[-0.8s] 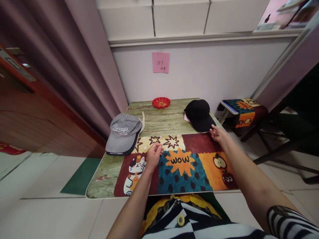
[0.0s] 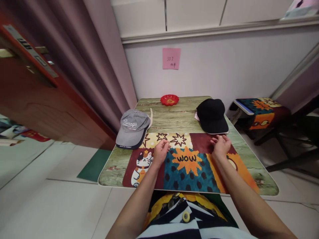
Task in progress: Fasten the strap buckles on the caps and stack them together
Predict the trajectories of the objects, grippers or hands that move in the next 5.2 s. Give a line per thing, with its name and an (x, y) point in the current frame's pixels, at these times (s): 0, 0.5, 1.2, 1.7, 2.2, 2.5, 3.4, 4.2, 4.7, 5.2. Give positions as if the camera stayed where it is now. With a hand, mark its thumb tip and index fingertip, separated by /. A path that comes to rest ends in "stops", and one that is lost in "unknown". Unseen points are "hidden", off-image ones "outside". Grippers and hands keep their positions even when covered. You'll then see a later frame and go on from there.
gray "Always" cap: (133, 127) (133, 127) (139, 126) (162, 114) (178, 131) (180, 129) (177, 133) (178, 133) (180, 134) (182, 134)
left hand: (169, 143)/(169, 144) (166, 141)/(165, 141) (133, 116)/(133, 116) (150, 105)/(149, 106) (157, 118)/(164, 120) (163, 116)/(165, 118) (178, 133)/(175, 129) (173, 134)/(171, 134) (177, 130)/(174, 128) (176, 128)/(174, 124)
right hand: (218, 134)/(219, 135) (181, 124)/(180, 127) (176, 126)/(176, 129) (177, 117)/(170, 118) (194, 111)/(183, 113) (192, 111)/(185, 112) (182, 130)/(183, 131) (185, 119)/(183, 120) (182, 121)/(181, 121) (180, 120)/(182, 124)

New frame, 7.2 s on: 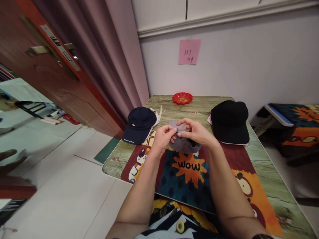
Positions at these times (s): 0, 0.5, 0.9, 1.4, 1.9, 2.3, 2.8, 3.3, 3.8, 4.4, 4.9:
left hand: (179, 128)/(177, 132) (174, 127)/(171, 130) (176, 125)/(174, 126) (182, 129)/(181, 125) (181, 129)/(182, 124) (181, 129)/(180, 131) stops
right hand: (178, 134)/(177, 128) (180, 135)/(179, 132) (179, 131)/(179, 127) (181, 122)/(184, 126) (182, 123)/(185, 127) (180, 125)/(183, 128) (183, 125)/(186, 128) (184, 129)/(187, 130) (186, 130)/(190, 130) (184, 130)/(188, 130) (182, 129)/(185, 129)

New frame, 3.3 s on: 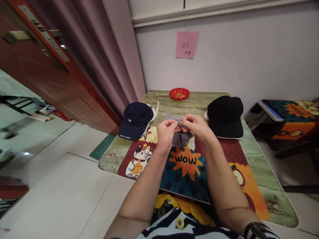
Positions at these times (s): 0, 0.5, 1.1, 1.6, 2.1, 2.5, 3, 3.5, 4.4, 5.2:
left hand: (180, 121)/(177, 123) (180, 121)/(178, 124) (179, 125)/(179, 125) (178, 125)/(177, 125) (180, 126)/(178, 126) (183, 125)/(178, 126) (183, 125)/(179, 126) (184, 126)/(180, 126) (169, 124)/(168, 124) (174, 124)/(174, 123)
right hand: (181, 124)/(184, 125) (183, 125)/(187, 125) (181, 125)/(185, 125) (179, 124)/(182, 123) (180, 125)/(184, 124) (181, 125)/(184, 124) (182, 125)/(184, 124) (182, 125)/(184, 126) (179, 125)/(176, 121) (180, 124)/(182, 128)

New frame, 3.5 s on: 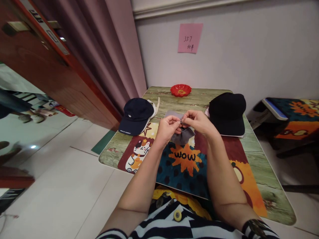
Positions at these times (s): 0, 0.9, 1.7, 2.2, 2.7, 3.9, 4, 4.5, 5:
gray "Always" cap: (182, 132) (177, 129) (177, 129) (174, 130) (173, 130) (175, 127) (175, 127) (174, 114) (171, 126)
left hand: (184, 122)/(180, 122) (169, 120)/(168, 120) (173, 120)/(173, 119) (174, 122)/(171, 124) (175, 120)/(171, 124) (158, 118)/(162, 119) (154, 119)/(159, 118) (154, 106)/(158, 108) (150, 107)/(162, 104)
right hand: (182, 121)/(184, 122) (179, 121)/(176, 117) (179, 120)/(181, 124) (175, 121)/(179, 126) (172, 123)/(172, 120) (196, 123)/(191, 120) (202, 128)/(194, 121) (191, 116)/(188, 118) (197, 123)/(184, 123)

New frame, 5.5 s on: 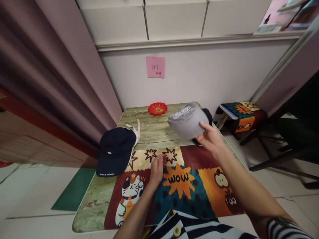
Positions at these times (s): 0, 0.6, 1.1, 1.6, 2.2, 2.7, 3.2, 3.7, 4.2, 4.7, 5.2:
gray "Always" cap: (188, 121) (202, 124) (201, 125) (199, 125) (202, 129) stops
navy baseball cap: (116, 150) (116, 150) (116, 150) (116, 150) (116, 150) (122, 150) (129, 139) (167, 148) (167, 137) (164, 155) (164, 156)
left hand: (160, 154)/(167, 156) (165, 158)/(169, 159) (167, 159)/(169, 159) (167, 160)/(169, 160) (167, 162)/(169, 162) (112, 142)/(110, 142) (117, 130)/(115, 130) (141, 137)/(149, 140) (150, 137)/(150, 131) (155, 149)/(153, 146) (157, 146)/(157, 141)
right hand: (199, 122)/(197, 119) (211, 133)/(213, 132) (209, 133)/(224, 130) (194, 134)/(208, 127) (172, 137)/(171, 139) (168, 142)/(168, 142) (162, 140)/(158, 140) (181, 128)/(170, 129) (180, 134)/(179, 127) (174, 143)/(175, 144) (171, 139)/(170, 136)

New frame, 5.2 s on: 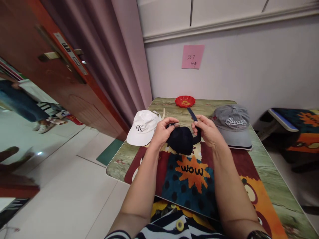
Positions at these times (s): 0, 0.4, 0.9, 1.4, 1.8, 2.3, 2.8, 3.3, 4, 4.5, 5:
left hand: (176, 127)/(177, 123) (177, 128)/(177, 125) (181, 126)/(177, 126) (169, 122)/(168, 124) (170, 123)/(168, 124) (172, 124)/(171, 124) (172, 125)/(171, 127) (178, 127)/(175, 131) (179, 127)/(176, 130) (181, 132)/(179, 130) (179, 125)/(176, 128)
right hand: (192, 122)/(192, 121) (182, 126)/(186, 132) (179, 126)/(180, 129) (180, 125)/(177, 130) (179, 126)/(178, 129) (179, 128)/(181, 134) (181, 128)/(182, 132) (181, 129)/(182, 132) (177, 133)/(176, 127) (181, 133)/(177, 127) (188, 138)/(187, 134)

